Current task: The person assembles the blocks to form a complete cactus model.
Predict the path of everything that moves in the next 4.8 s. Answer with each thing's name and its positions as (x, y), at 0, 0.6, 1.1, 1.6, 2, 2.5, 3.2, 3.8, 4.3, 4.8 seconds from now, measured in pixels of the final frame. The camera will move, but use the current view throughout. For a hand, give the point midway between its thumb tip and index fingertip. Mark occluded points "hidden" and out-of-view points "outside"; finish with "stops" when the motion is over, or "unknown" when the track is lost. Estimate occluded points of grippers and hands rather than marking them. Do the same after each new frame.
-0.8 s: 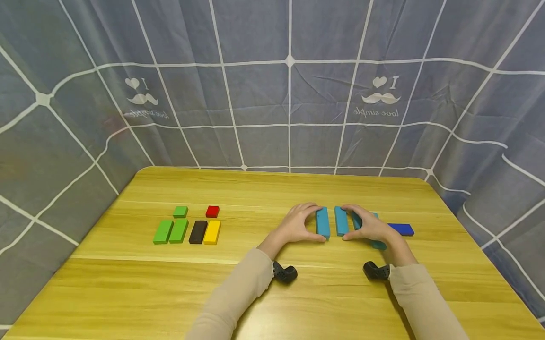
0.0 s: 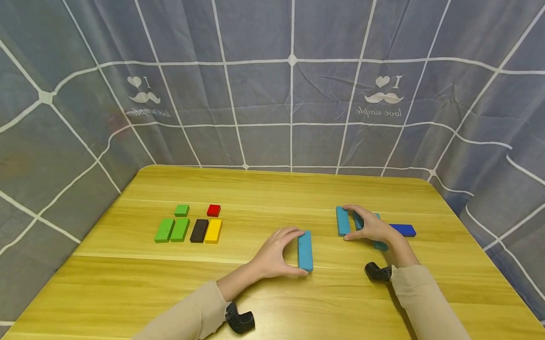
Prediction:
long light blue block: (305, 250) (298, 273) (298, 282) stops
long light blue block: (343, 221) (343, 221) (343, 221) (343, 221) (343, 221) (340, 220) (308, 232) (300, 242) stops
left hand: (304, 252) (298, 275) (297, 285) (297, 290) (298, 292) (299, 291) (297, 279) (297, 277) (295, 274) (295, 262)

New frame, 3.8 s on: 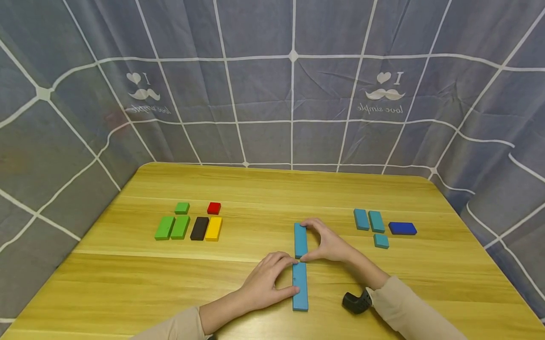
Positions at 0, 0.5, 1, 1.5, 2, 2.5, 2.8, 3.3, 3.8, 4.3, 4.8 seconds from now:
left hand: (297, 275) (296, 272) (295, 260) (295, 260) (296, 262) stops
right hand: (298, 241) (298, 237) (299, 238) (298, 240) (297, 242) (297, 244) (306, 233) (359, 226) (388, 240) (386, 242) (384, 243)

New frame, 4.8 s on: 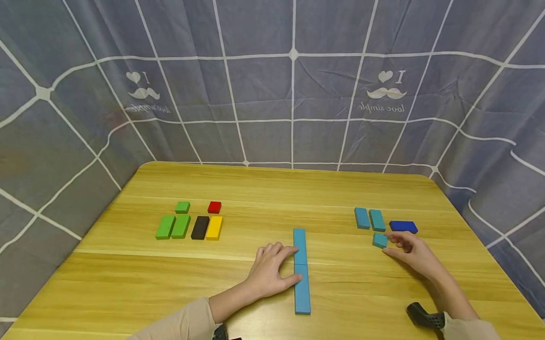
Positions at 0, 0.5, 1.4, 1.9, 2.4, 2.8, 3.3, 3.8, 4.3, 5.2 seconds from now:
small light blue square block: (380, 240) (371, 234) (310, 217) (300, 219) stops
right hand: (384, 243) (373, 236) (312, 217) (302, 221) (301, 221) (300, 220) (300, 222) (300, 222) (317, 214) (406, 219)

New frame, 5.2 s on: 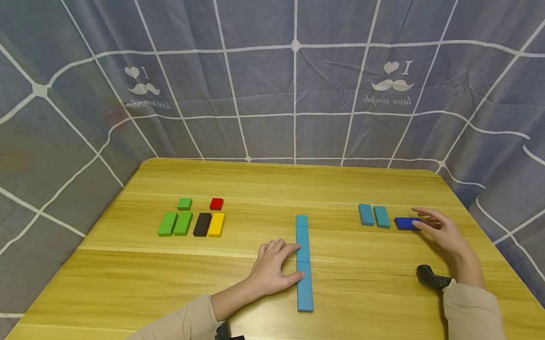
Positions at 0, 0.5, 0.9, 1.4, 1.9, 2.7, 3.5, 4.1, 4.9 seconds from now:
dark blue block: (408, 223) (408, 223) (408, 223) (406, 215) (357, 217) (325, 237) stops
right hand: (412, 216) (414, 222) (414, 224) (412, 218) (362, 220) (329, 238) (325, 242) (347, 220) (385, 216)

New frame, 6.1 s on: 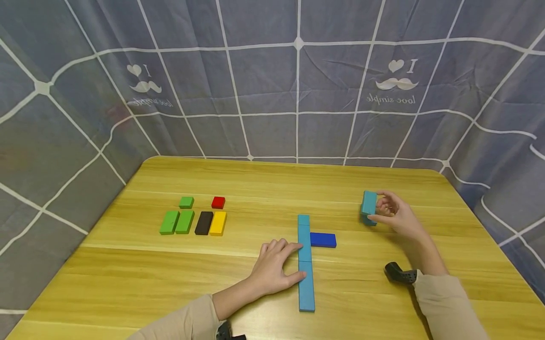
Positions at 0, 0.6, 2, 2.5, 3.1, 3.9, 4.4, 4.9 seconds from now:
medium light blue block: (369, 203) (334, 211) (329, 221) stops
medium light blue block: (369, 218) (369, 218) (369, 218) (369, 218) (369, 218) (369, 218) (368, 214) (348, 202)
right hand: (370, 205) (335, 213) (330, 219) (331, 222) (331, 219) (368, 211) (369, 213) (348, 202)

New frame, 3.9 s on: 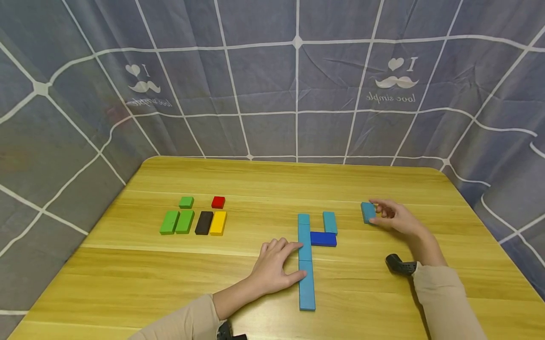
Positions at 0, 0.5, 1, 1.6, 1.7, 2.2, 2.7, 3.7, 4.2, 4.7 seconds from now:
medium light blue block: (369, 212) (369, 213) (349, 201) (327, 198) (327, 199) stops
right hand: (368, 209) (369, 212) (348, 201) (325, 198) (325, 199) (327, 197) (327, 199) (328, 201) (330, 208) (330, 215)

